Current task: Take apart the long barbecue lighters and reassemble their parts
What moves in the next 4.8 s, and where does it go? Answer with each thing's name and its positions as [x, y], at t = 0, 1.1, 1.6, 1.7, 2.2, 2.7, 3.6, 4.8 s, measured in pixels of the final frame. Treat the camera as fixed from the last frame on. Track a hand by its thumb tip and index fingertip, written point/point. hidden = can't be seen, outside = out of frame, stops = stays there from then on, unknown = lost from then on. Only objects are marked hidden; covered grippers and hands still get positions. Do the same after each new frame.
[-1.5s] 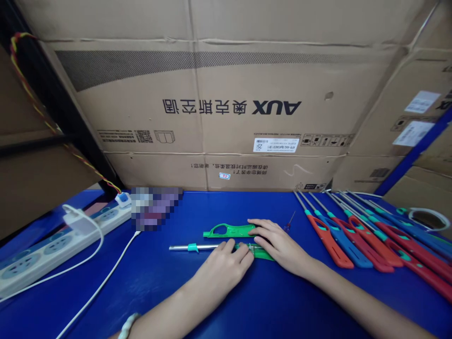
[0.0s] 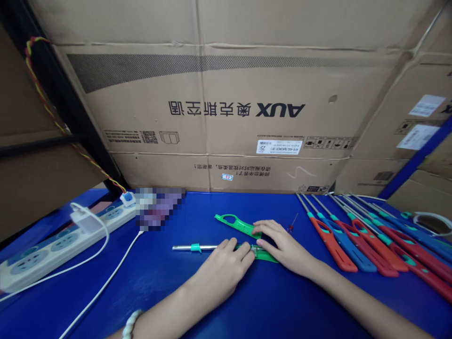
green lighter casing half: [242, 226] [243, 229] [244, 220] [248, 221] [252, 223] [249, 222] [249, 225] [253, 249]
left hand: [236, 262]/[250, 257] [238, 264]/[250, 258] [244, 248]/[251, 242] [234, 233]/[243, 221] [230, 225]/[238, 227] [232, 222]/[235, 227] [232, 223]/[230, 236] [231, 249]/[230, 249]
right hand: [258, 240]/[252, 237] [259, 241]/[253, 237] [265, 232]/[256, 227] [267, 232]/[257, 227] [275, 231]/[269, 233] [277, 232]/[261, 222] [267, 217]/[253, 218] [264, 254]/[261, 248]

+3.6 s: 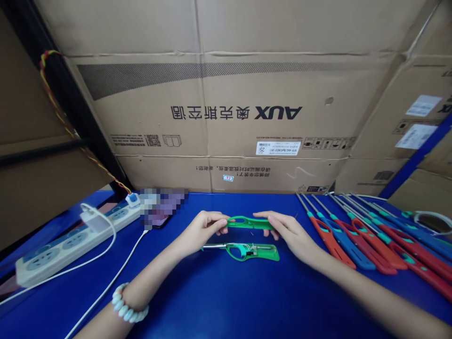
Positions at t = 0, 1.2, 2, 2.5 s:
green lighter casing half: [249, 223] [253, 247] stops
left hand: [232, 221]/[231, 234] [232, 247]/[231, 247] stops
right hand: [266, 216]/[253, 216] [264, 251]/[261, 246] stops

